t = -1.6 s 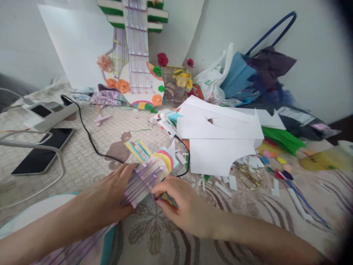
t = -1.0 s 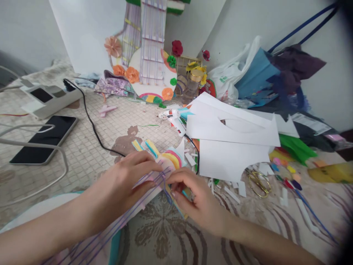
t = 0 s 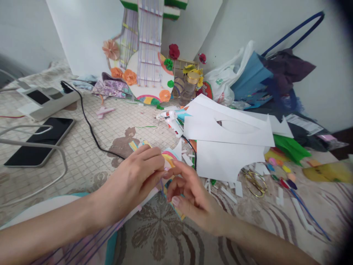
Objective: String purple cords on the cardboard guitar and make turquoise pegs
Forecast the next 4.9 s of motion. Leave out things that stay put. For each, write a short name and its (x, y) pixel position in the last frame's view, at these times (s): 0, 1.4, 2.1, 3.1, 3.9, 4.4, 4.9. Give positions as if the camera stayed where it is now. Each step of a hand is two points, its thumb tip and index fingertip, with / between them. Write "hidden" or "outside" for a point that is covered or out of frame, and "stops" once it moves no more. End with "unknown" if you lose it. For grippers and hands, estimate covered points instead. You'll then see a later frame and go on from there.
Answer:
cardboard guitar with turquoise edges: (98, 239) (96, 241) (101, 228) stops
left hand: (165, 169)/(160, 183) (164, 170)/(164, 180) (171, 171)/(170, 182) (182, 167)/(185, 169) (173, 167)/(174, 176) (180, 176)/(182, 177) (181, 199)/(173, 206)
right hand: (176, 200)/(171, 167) (170, 218)/(167, 173) (197, 192)/(184, 157) (204, 181)/(188, 166) (178, 217)/(183, 175) (197, 180)/(179, 159) (200, 177)/(194, 189)

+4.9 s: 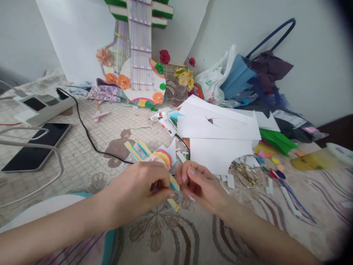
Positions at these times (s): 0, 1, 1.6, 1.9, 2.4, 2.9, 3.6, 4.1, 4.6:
cardboard guitar with turquoise edges: (91, 239) (91, 239) (91, 239) (91, 239) (91, 239) (91, 239) (110, 215) (105, 207) (105, 207)
gold-handled scissors: (245, 174) (252, 171) (234, 183) (208, 188) (198, 180) (191, 181) (188, 179) (196, 173) (197, 172)
left hand: (172, 189)/(165, 196) (200, 177)/(198, 178) (184, 167)/(182, 166) (157, 168)/(162, 167) (158, 166)/(159, 170) (154, 157)/(159, 161) (159, 162)/(162, 162) (165, 153)/(153, 161) (155, 135)/(155, 129)
right hand: (188, 168)/(183, 179) (253, 175)/(255, 177) (229, 193)/(230, 189) (202, 202)/(204, 192) (193, 199)/(199, 191) (189, 205)/(195, 190) (188, 201)/(192, 185) (191, 187)/(198, 174) (194, 184)/(199, 176)

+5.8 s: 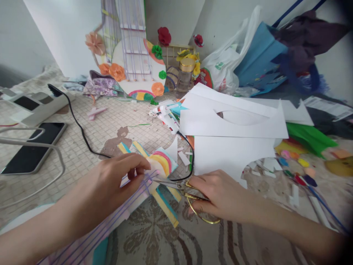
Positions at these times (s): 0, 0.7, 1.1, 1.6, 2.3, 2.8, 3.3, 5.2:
cardboard guitar with turquoise edges: (88, 239) (95, 235) (96, 235) (98, 233) (99, 232) (98, 232) (97, 234) hidden
gold-handled scissors: (186, 190) (187, 192) (183, 190) (180, 188) (180, 186) (180, 185) (182, 188) (207, 185)
left hand: (141, 173)/(148, 172) (149, 175)/(155, 172) (147, 172)/(154, 169) (149, 171)/(156, 168) (149, 170)/(155, 166) (146, 171)/(152, 166) (143, 172)/(150, 168) unknown
right hand: (187, 206)/(193, 194) (188, 209)/(196, 196) (184, 206)/(193, 194) (180, 200)/(190, 192) (181, 201)/(191, 189) (181, 200)/(190, 187) (183, 204)/(192, 189) (196, 199)/(198, 191)

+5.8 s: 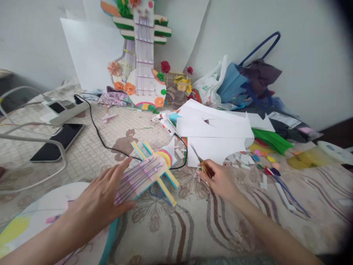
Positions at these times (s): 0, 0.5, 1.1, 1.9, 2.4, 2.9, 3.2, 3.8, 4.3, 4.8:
cardboard guitar with turquoise edges: (99, 208) (91, 204) (75, 197) (79, 197) (96, 186) (106, 188) (108, 190) (104, 195) (102, 201) (110, 201)
gold-handled scissors: (203, 165) (207, 170) (159, 161) (164, 152) (178, 75) (191, 80) (198, 73) (195, 121) (163, 143) (165, 143)
leftover piece of purple cord: (159, 197) (159, 197) (145, 163) (160, 157) (174, 94) hidden hidden hidden hidden hidden
left hand: (131, 194)/(132, 161) (121, 177)/(119, 148) (111, 163)/(103, 135) (107, 163)/(99, 140) (120, 157)/(113, 136) (128, 159)/(121, 138) (139, 159)/(124, 138) (103, 156)/(104, 148) (101, 159)/(110, 157) (103, 157)/(109, 154)
right hand: (198, 171)/(201, 171) (210, 176)/(212, 169) (151, 166)/(154, 163) (164, 155)/(165, 155) (175, 83)/(177, 84) (183, 84)/(183, 83) (189, 78)/(190, 79) (187, 127)/(190, 134) (156, 145)/(159, 145) (156, 145)/(159, 144)

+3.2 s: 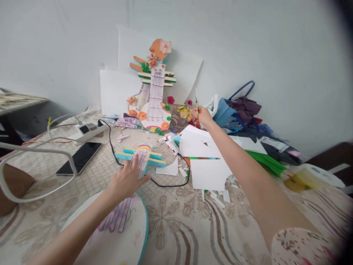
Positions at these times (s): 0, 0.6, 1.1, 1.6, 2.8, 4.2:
cardboard guitar with turquoise edges: (121, 202) (117, 208) (116, 213) (122, 213) (121, 217) (121, 217)
gold-handled scissors: (197, 107) (196, 143) (169, 161) (171, 161) (169, 180) (169, 183)
left hand: (149, 175)/(137, 155) (121, 170)/(119, 164) (120, 173)/(123, 172) (121, 171)/(123, 169) (122, 155)/(122, 155) (120, 156)/(124, 151)
right hand: (190, 111)/(191, 111) (190, 148)/(192, 154) (164, 162)/(166, 163) (164, 162)/(166, 162) (167, 186)/(171, 184) (169, 188)/(172, 186)

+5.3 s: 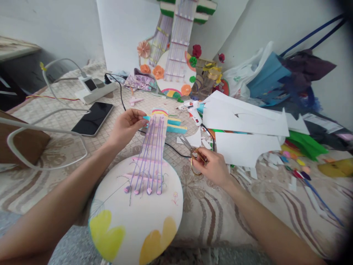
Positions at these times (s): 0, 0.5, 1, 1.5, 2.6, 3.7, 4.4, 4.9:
cardboard guitar with turquoise edges: (145, 180) (145, 182) (144, 180) (144, 180) (139, 162) (139, 160) (138, 156) (138, 154)
gold-handled scissors: (194, 154) (191, 155) (192, 156) (186, 149) (167, 128) (179, 131) (193, 149) (193, 149)
left hand: (146, 122)/(144, 117) (149, 122)/(149, 120) (148, 120)/(147, 118) (144, 125)/(143, 134) (141, 121)/(139, 128) (130, 122)/(129, 119) (131, 108)/(131, 107) (139, 100)/(139, 103)
right hand: (194, 159)/(196, 159) (192, 160)/(194, 160) (191, 161)/(195, 161) (181, 147)/(180, 153) (162, 123)/(162, 133) (176, 135)/(178, 136) (195, 153)/(196, 151) (195, 154)/(195, 150)

